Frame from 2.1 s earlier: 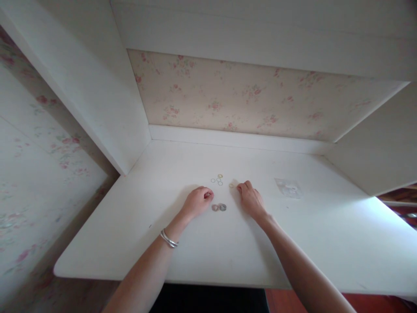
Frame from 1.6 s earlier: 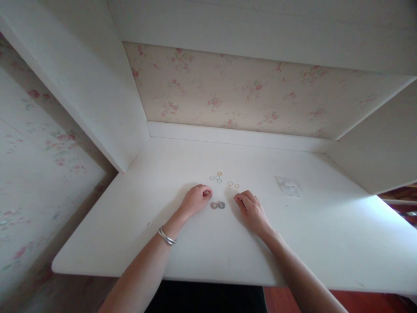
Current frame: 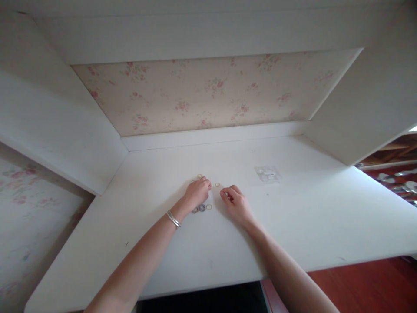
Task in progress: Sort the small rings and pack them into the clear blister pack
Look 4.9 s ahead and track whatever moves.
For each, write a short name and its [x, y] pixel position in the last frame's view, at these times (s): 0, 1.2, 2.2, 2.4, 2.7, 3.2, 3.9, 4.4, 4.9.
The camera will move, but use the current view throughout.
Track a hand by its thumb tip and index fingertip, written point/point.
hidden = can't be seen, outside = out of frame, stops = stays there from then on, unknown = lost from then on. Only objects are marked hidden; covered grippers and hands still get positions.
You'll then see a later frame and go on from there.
small yellow ring: [210, 184] [209, 207] [209, 207] hidden hidden hidden hidden hidden hidden
small yellow ring: [217, 184] [217, 185] [216, 197] [209, 206] stops
left hand: [211, 187]/[211, 190] [186, 192]/[187, 194] [184, 199]/[186, 201] stops
right hand: [223, 193]/[220, 195] [219, 196]/[216, 190] [217, 200]/[214, 201] [212, 206]/[209, 208] [209, 212]/[207, 211] [210, 210]/[207, 210] [208, 181]/[206, 182] [200, 177]/[200, 179] [206, 177]/[204, 179]

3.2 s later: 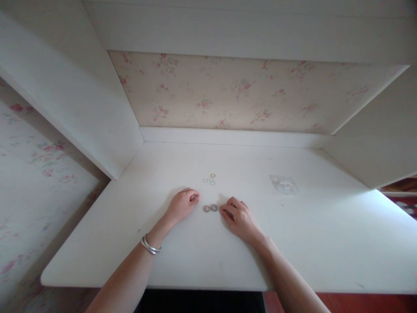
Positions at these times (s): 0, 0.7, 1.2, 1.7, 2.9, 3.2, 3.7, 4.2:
small yellow ring: [213, 176] [213, 176] [213, 176] [219, 176] [223, 207] [223, 207] [223, 207] hidden
left hand: [198, 197]/[199, 198] [198, 196]/[199, 196] [197, 195]/[199, 196] [197, 196]/[199, 196] [209, 183]/[209, 185] [216, 178]/[214, 179] [221, 180]/[221, 182] [223, 206]/[224, 210]
right hand: [224, 211]/[220, 210] [223, 182]/[220, 182] [215, 176]/[213, 178] [222, 178]/[219, 179] [238, 202]/[233, 201] [240, 200]/[234, 200] stops

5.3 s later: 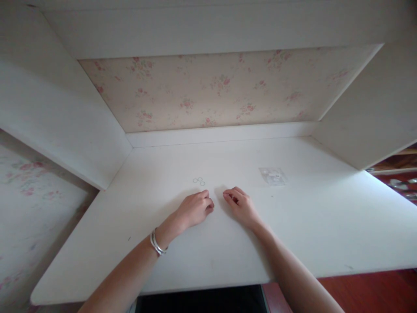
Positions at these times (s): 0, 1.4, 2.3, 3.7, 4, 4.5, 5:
small green ring: [202, 183] [216, 191] [217, 206] [217, 206] [217, 206] [217, 206] hidden
small green ring: [195, 180] [195, 180] [195, 181] [217, 207] [217, 207] [217, 207] hidden
small green ring: [200, 179] [200, 179] [200, 179] [200, 179] [200, 179] [204, 182] [220, 202]
left hand: [213, 208]/[213, 210] [181, 200]/[183, 202] [193, 188]/[193, 186] [201, 192]/[202, 192] [185, 193]/[185, 194] stops
right hand: [227, 195]/[223, 196] [216, 194]/[215, 195] [228, 198]/[226, 200] [230, 198]/[226, 199] [217, 193]/[214, 192] [205, 183]/[204, 186] [223, 202]/[220, 204]

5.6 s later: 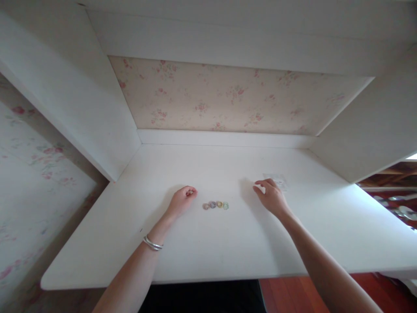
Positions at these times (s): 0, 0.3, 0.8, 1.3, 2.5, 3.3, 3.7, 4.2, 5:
clear blister tray: [277, 182] [278, 180] [275, 180] [205, 191] [201, 188] [209, 187] stops
clear plastic lid: hidden hidden hidden [209, 189] [244, 183] [248, 184] [249, 185] stops
left hand: [197, 192]/[197, 193] [197, 192]/[197, 193] [197, 191]/[197, 191] [210, 204]/[200, 179] [206, 195]/[197, 177] [210, 196]/[204, 179] [210, 198]/[205, 180] [200, 194]/[201, 195] [207, 208]/[210, 209]
right hand: [256, 186]/[255, 184] [271, 180]/[281, 172] [266, 179]/[275, 174] [209, 191]/[213, 181] [260, 177]/[253, 181] [259, 184]/[256, 185] [260, 184]/[257, 184] [268, 182]/[266, 182] [265, 181]/[262, 180]

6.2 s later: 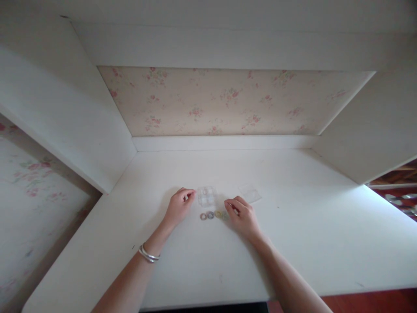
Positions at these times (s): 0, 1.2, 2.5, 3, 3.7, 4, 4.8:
left hand: [195, 194]/[198, 195] [201, 222]/[203, 221] [199, 198]/[199, 201] [199, 187]/[201, 188] [194, 204]/[197, 207] [199, 221]/[201, 220] [197, 216]/[199, 218]
right hand: [228, 205]/[223, 206] [210, 200]/[207, 199] [206, 221]/[203, 221] [205, 221]/[203, 222] [206, 216]/[202, 218] [207, 209]/[205, 210] [214, 189]/[211, 190]

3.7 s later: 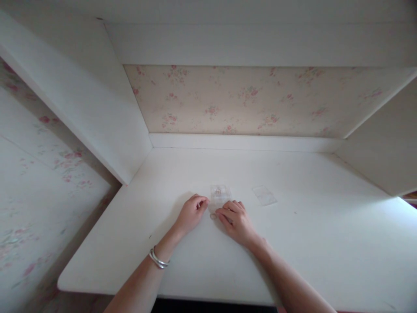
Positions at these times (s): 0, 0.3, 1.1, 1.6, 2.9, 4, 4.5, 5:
small orange ring: [213, 216] [213, 216] [213, 216] [215, 226] [222, 187] [219, 191] [219, 191] hidden
small purple ring: hidden hidden hidden hidden [223, 214] [226, 213] [224, 213] [218, 198]
left hand: [209, 202]/[211, 204] [214, 218]/[215, 217] [211, 213]/[212, 216] [213, 195]/[214, 198] [213, 202]/[215, 206] [224, 217]/[227, 215] [223, 216]/[226, 217] [219, 201]/[221, 200]
right hand: [220, 214]/[216, 215] [222, 208]/[219, 208] [229, 188]/[226, 189] [217, 229]/[216, 232] [224, 188]/[221, 189] [242, 194]/[238, 195] [241, 196]/[237, 197] [231, 210]/[228, 212]

